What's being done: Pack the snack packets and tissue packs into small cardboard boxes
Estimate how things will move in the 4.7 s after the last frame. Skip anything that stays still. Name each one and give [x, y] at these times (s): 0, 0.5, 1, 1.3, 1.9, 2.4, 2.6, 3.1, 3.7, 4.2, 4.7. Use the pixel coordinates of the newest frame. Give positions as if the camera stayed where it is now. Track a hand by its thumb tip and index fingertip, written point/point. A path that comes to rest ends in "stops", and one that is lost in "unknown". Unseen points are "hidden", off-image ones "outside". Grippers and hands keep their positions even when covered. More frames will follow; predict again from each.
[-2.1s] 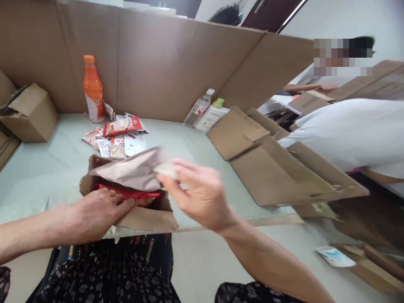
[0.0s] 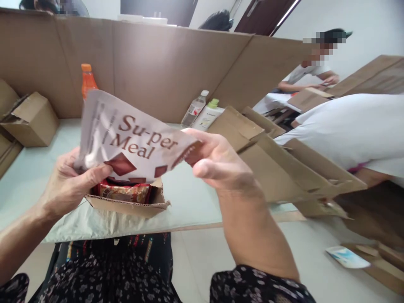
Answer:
small cardboard box: [126, 199] [126, 199] [125, 189] [125, 185] [128, 181] [127, 186] [129, 188] [108, 186] outside [20, 157] [20, 157]
white Super Meal packet: [136, 141] [173, 139] [124, 179] [120, 182] [126, 180] hidden hidden hidden hidden hidden hidden
left hand: [114, 170]/[115, 166] [118, 215]/[126, 167] unknown
right hand: [202, 167]/[162, 143] [175, 155]/[184, 172] [140, 179]/[134, 183] [135, 188]/[126, 186] [142, 157]/[140, 162] [151, 195]/[144, 183] [155, 216]/[151, 183] [132, 193]/[128, 172] [127, 204]/[123, 198] [134, 202]/[128, 198] [127, 199]/[126, 193]

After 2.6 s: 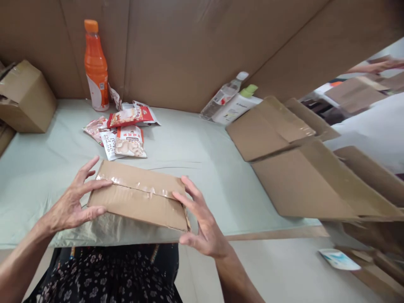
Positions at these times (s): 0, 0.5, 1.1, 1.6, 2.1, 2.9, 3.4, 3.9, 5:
small cardboard box: [139, 195] [111, 190] outside [0, 148] stops
small cardboard box: [319, 181] [319, 181] [319, 181] [319, 181] [319, 181] [289, 179] [135, 192] [137, 196] [137, 200]
red snack packet: [130, 116] [130, 116] [130, 116] [130, 116] [130, 116] [130, 116] [130, 116] [130, 116] [118, 118]
left hand: [105, 208]/[112, 184] [75, 223]/[75, 196] outside [101, 158]/[86, 142] [134, 176]/[135, 168] [138, 179]/[135, 164] [107, 225]/[116, 198] [91, 228]/[107, 223] [82, 217]/[97, 215]
right hand: [174, 239]/[168, 193] [143, 202]/[139, 178] [132, 207]/[128, 199] [140, 206]/[134, 201] [133, 202]/[132, 195] [293, 192]/[280, 185] [156, 223]/[147, 228] [158, 154]/[158, 145] [132, 118]/[126, 117]

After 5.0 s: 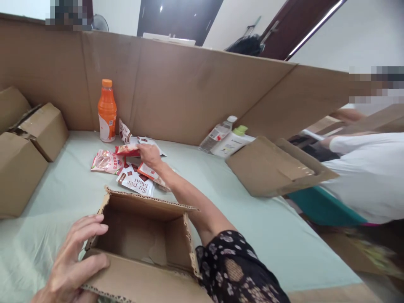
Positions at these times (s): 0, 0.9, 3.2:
small cardboard box: [148, 244] [130, 258] hidden
red snack packet: [128, 151] [133, 256] hidden
orange and beige snack packet: [151, 174] [151, 174] [182, 209]
left hand: [89, 267]/[108, 267] [76, 282]/[90, 287] unknown
right hand: [141, 151]/[135, 149] [166, 248]/[162, 264] [248, 285]/[237, 283]

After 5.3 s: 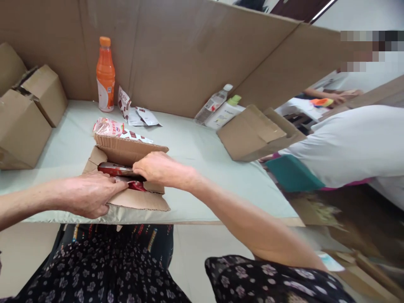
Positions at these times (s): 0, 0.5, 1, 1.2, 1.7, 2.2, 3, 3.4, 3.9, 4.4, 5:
small cardboard box: [126, 173] [129, 166] [128, 167] [127, 168] [129, 169] [131, 169] [128, 170] [126, 172] [94, 173] [55, 145] [67, 94]
white Super Meal packet: [134, 136] [134, 136] [134, 136] [134, 136] [134, 136] [136, 143] [147, 147] stops
pink snack packet: [107, 128] [107, 128] [107, 128] [107, 128] [107, 128] [107, 128] [107, 128] [107, 128] [107, 128] [108, 128] [128, 134]
left hand: [103, 200]/[129, 190] [102, 186]/[118, 189] [106, 187]/[116, 187] [105, 188]/[113, 191] [100, 191]/[115, 190] [98, 192]/[120, 185] [91, 166]/[87, 145] [101, 181]/[106, 159] [73, 205]/[72, 177] [52, 171]/[36, 150] [75, 103]/[56, 92]
right hand: [139, 171]/[142, 179] [146, 182]/[140, 178] [159, 176]/[149, 180] [166, 162]/[154, 164] [153, 137]/[151, 135] [141, 148]/[145, 142] [173, 158]/[165, 141] [154, 191]/[147, 173] [129, 170]/[118, 157] [108, 136]/[104, 129] [128, 145]/[126, 133]

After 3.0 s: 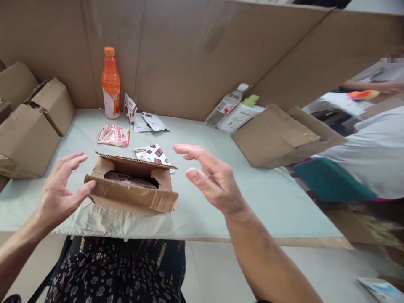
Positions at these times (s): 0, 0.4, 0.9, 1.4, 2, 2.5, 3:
small cardboard box: [131, 185] [132, 188] [102, 190] [61, 162] [73, 108] [78, 103] [78, 103]
pink snack packet: [114, 136] [114, 136] [114, 136] [114, 136] [134, 142] [142, 139] [142, 139]
left hand: [93, 180]/[90, 159] [105, 195]/[110, 172] [76, 218]/[76, 191] [57, 182]/[42, 164] [81, 113]/[64, 104] [124, 144]/[121, 140] [123, 148]/[120, 142]
right hand: [180, 174]/[171, 155] [160, 208]/[152, 186] [134, 183]/[123, 169] [114, 144]/[109, 138] [134, 153]/[131, 141] [167, 132]/[171, 120] [277, 116]/[282, 127]

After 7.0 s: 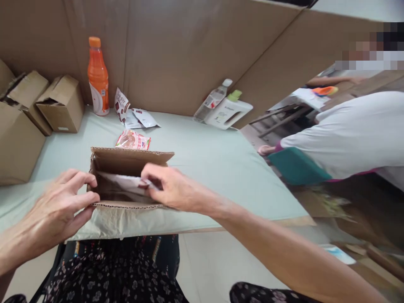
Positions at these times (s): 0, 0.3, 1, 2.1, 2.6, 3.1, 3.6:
small cardboard box: [126, 178] [129, 181] [131, 177] [136, 175] [140, 178] [145, 184] [146, 183]
white Super Meal packet: [126, 186] [131, 180] [118, 177] [132, 190] [133, 187] [145, 200] [147, 193]
left hand: [93, 199]/[95, 204] [95, 198]/[100, 207] [102, 196]/[104, 205] [105, 194]/[107, 202] [106, 196]/[108, 203] [117, 205]/[130, 211] [117, 208]/[128, 213]
right hand: [148, 190]/[147, 190] [144, 190]/[135, 180] [138, 173]/[135, 178] [132, 174]/[124, 176] [158, 185]/[150, 190] [157, 202]/[140, 202] [142, 141]/[144, 132]

